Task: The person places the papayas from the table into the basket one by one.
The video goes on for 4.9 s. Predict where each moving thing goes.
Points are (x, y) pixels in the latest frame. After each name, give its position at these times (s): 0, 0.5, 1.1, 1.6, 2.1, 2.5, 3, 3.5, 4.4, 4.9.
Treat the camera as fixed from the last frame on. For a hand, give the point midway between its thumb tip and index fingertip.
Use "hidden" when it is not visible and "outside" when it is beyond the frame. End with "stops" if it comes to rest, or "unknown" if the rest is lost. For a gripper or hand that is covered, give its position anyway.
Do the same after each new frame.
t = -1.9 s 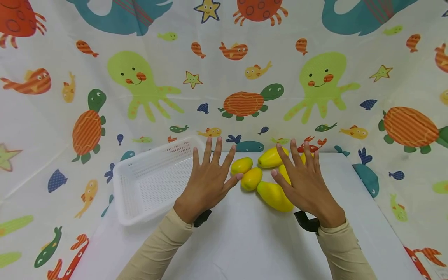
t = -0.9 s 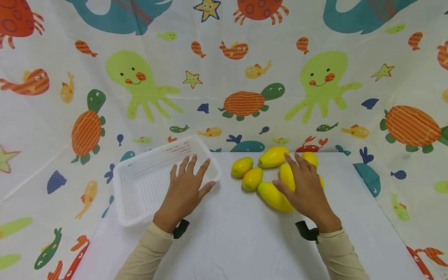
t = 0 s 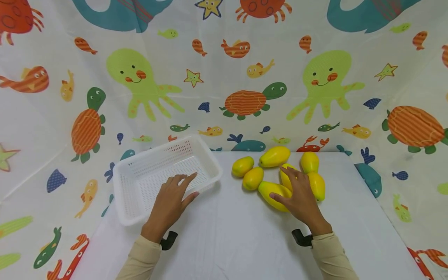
white plastic basket: (166, 179) (166, 179) (167, 179) (168, 181) (170, 185) (174, 190) (176, 196) (178, 201) (184, 209) (186, 211)
left hand: (193, 185) (187, 191) (185, 195) (186, 198) (190, 204) (192, 211) (193, 221) (192, 231) (194, 247) (194, 246)
right hand: (272, 183) (269, 189) (269, 194) (270, 196) (271, 197) stops

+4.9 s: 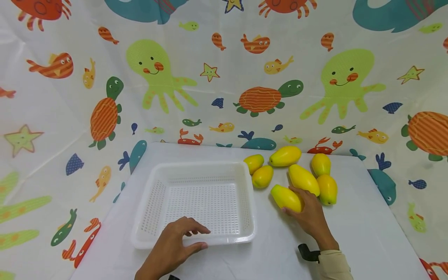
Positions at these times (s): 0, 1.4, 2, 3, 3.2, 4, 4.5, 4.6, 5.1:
large yellow papaya: (288, 199) (288, 200) (287, 199) (256, 181) (245, 181) (208, 190) (192, 195) (190, 196) (180, 205)
left hand: (204, 239) (143, 191) stops
right hand: (284, 199) (284, 199) (282, 197) (249, 180) (238, 180) (201, 188) (182, 194) (179, 195) (168, 204)

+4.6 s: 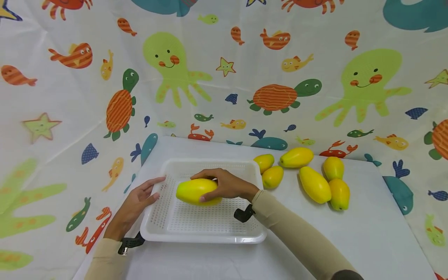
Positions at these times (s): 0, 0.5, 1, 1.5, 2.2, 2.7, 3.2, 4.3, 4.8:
white plastic basket: (206, 201) (206, 201) (206, 197) (206, 194) stops
large yellow papaya: (199, 192) (189, 201) (186, 204) stops
left hand: (157, 186) (157, 184) (157, 179) (158, 176) stops
right hand: (190, 190) (178, 198) (174, 202) (173, 204) (175, 196) (193, 168) (225, 143) (253, 155) (254, 164)

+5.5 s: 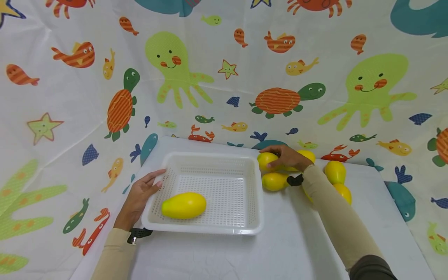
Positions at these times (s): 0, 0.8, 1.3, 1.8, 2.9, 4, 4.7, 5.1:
small yellow papaya: (269, 162) (260, 148) (243, 154) (227, 164) (195, 178) (182, 189) stops
right hand: (259, 159) (250, 146) (233, 152) (215, 163) (180, 176) (168, 188) (166, 190) (173, 182)

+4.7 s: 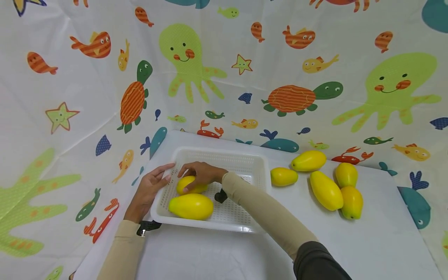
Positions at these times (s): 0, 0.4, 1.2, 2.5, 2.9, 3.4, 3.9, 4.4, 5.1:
small yellow papaya: (284, 177) (284, 177) (284, 177) (284, 177) (284, 177) (284, 177) (289, 181) (290, 176) (283, 159)
right hand: (176, 185) (183, 177) (215, 154) (264, 152) (271, 159) (272, 168) (273, 178) (275, 173) (269, 157)

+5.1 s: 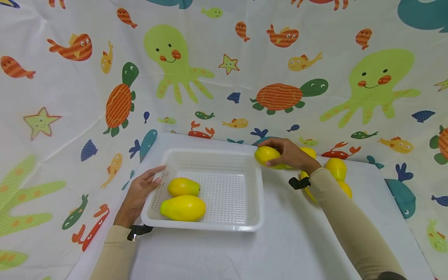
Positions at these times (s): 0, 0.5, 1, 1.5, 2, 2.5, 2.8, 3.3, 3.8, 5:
small yellow papaya: (270, 157) (248, 154) (227, 157) (207, 162) (195, 165) (186, 168) (186, 168) (187, 172) stops
right hand: (259, 156) (237, 154) (215, 156) (194, 162) (181, 165) (173, 169) (172, 169) (174, 172) (179, 162) (249, 134)

